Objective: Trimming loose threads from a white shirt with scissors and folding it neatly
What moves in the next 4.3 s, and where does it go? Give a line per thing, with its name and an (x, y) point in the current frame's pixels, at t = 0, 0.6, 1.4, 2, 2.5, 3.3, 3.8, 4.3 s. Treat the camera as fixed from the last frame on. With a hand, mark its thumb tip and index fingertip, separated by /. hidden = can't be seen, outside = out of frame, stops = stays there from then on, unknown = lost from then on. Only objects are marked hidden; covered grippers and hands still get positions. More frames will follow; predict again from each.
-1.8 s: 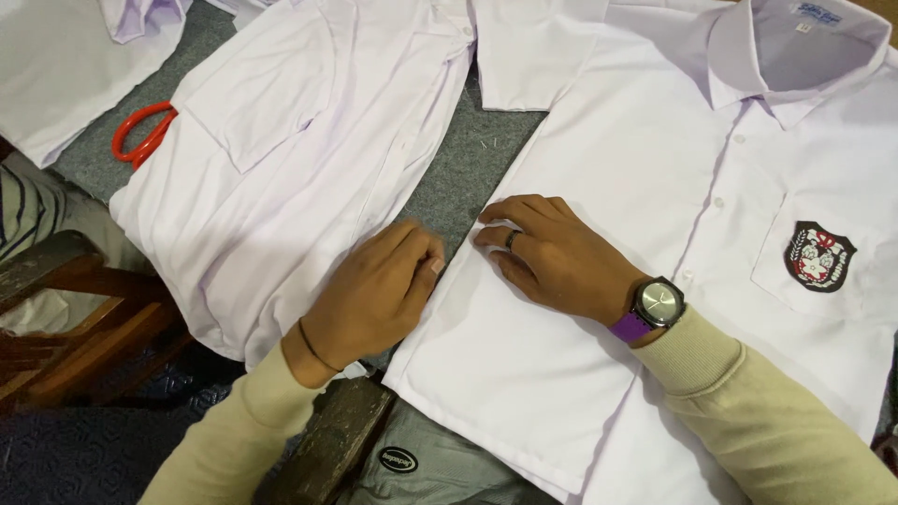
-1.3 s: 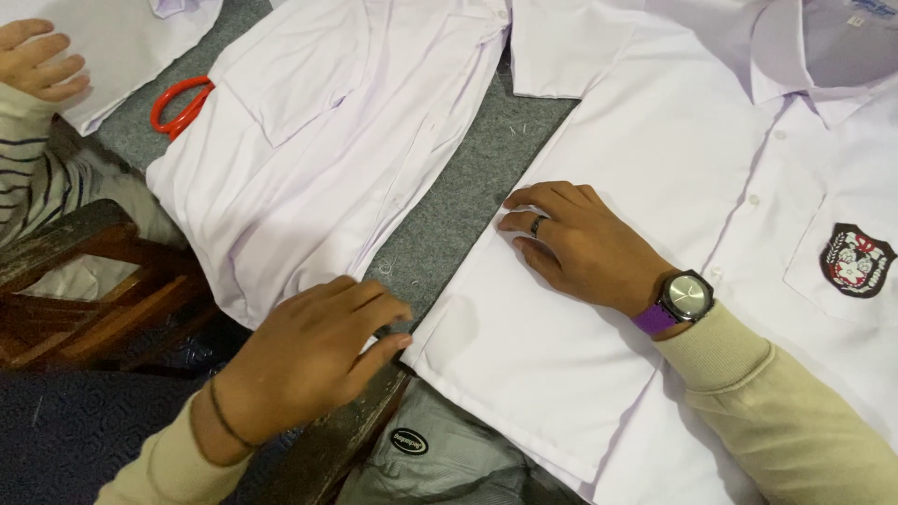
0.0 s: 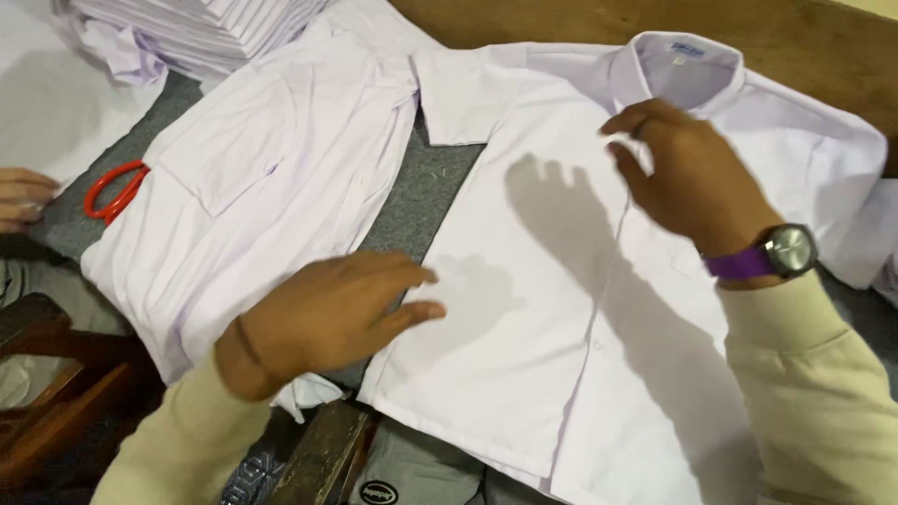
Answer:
left hand: (437, 313)/(431, 283) (629, 89)/(606, 64) (665, 65)/(678, 55) (640, 111)/(681, 69) (656, 91)/(685, 60) (642, 91)/(671, 64) (684, 81)/(691, 50) (681, 155)/(681, 133)
right hand: (616, 149)/(605, 131) (823, 157)/(884, 120) (729, 97)/(770, 89) (735, 108)/(778, 72) (771, 115)/(777, 52) (760, 103)/(767, 70) (754, 120)/(759, 139) (781, 109)/(796, 90)

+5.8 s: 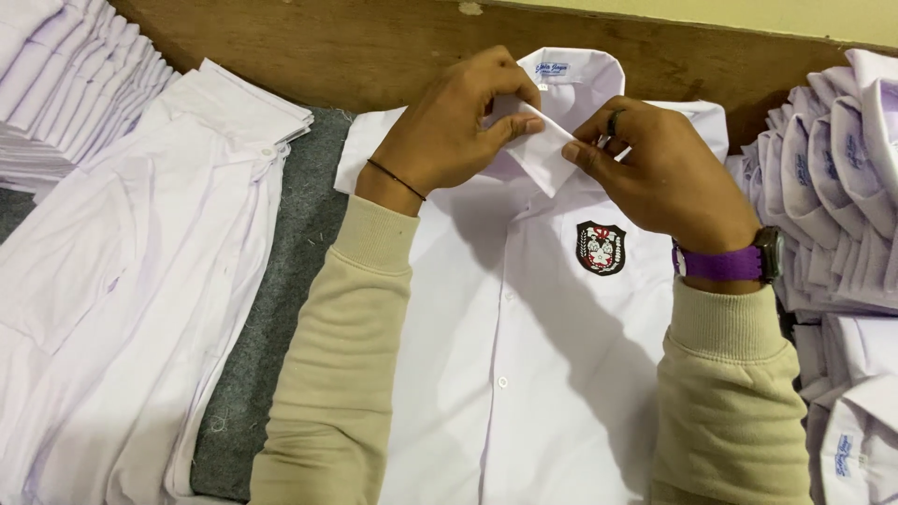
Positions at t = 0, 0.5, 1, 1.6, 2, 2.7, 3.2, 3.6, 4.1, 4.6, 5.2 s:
left hand: (544, 121)/(531, 116) (550, 143)/(527, 154) (398, 86)/outside (449, 109)/(447, 113) outside/(389, 15) (460, 98)/(475, 95) (461, 73)/(477, 65) (507, 169)/(511, 119) (513, 117)/(487, 112) (519, 121)/(520, 92) (527, 154)/(523, 140)
right hand: (567, 149)/(577, 161) (616, 105)/(614, 126) (613, 107)/(617, 140) (657, 60)/(656, 71) (676, 58)/(669, 76) (532, 212)/(550, 213) (600, 184)/(617, 178) (638, 140)/(656, 125) (642, 147)/(663, 137) (613, 164)/(607, 159) (617, 182)/(610, 177)

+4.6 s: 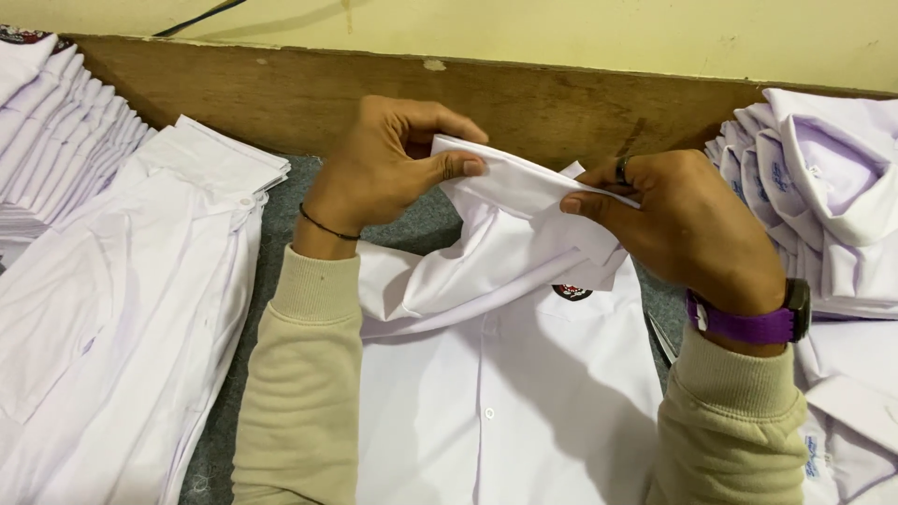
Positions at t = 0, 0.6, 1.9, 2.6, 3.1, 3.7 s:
white short-sleeved shirt with pocket badge: (491, 337) (494, 344) (498, 350) (495, 341) (499, 349) (505, 358)
left hand: (485, 170)/(484, 144) (494, 198)/(490, 186) (495, 137)/(455, 170) (444, 106)/(451, 117) (374, 124)/(382, 144) (389, 202)/(419, 152)
right hand: (572, 203)/(567, 198) (577, 219)/(571, 214) (536, 199)/(630, 217) (604, 155)/(618, 207) (535, 239)/(520, 248) (668, 234)/(714, 181)

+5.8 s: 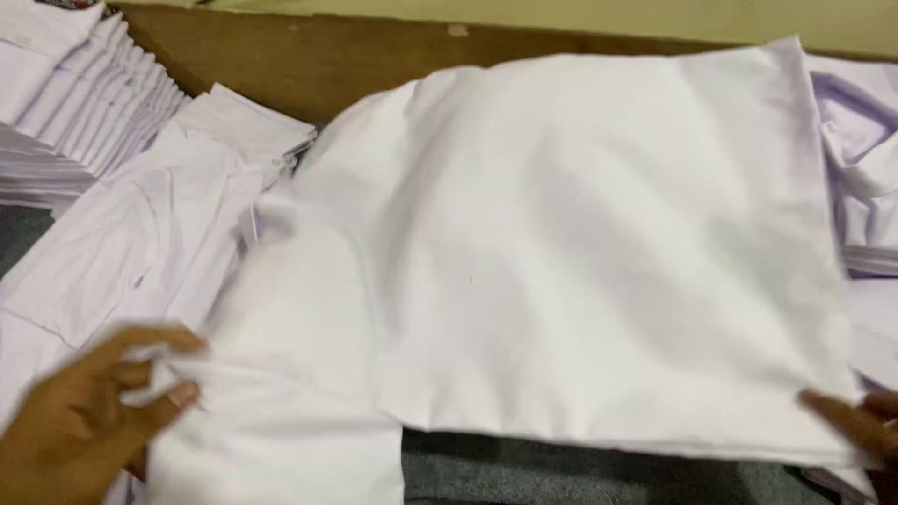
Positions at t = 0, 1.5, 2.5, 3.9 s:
white short-sleeved shirt with pocket badge: (533, 260) (504, 323) (480, 327) (467, 321)
left hand: (191, 394)/(199, 350) (358, 109)/(337, 112) (260, 319)/(246, 307) (227, 260)/(242, 265)
right hand: (820, 459)/(821, 407) (636, 189)/(654, 199) (757, 390)/(724, 343) (735, 370)/(781, 403)

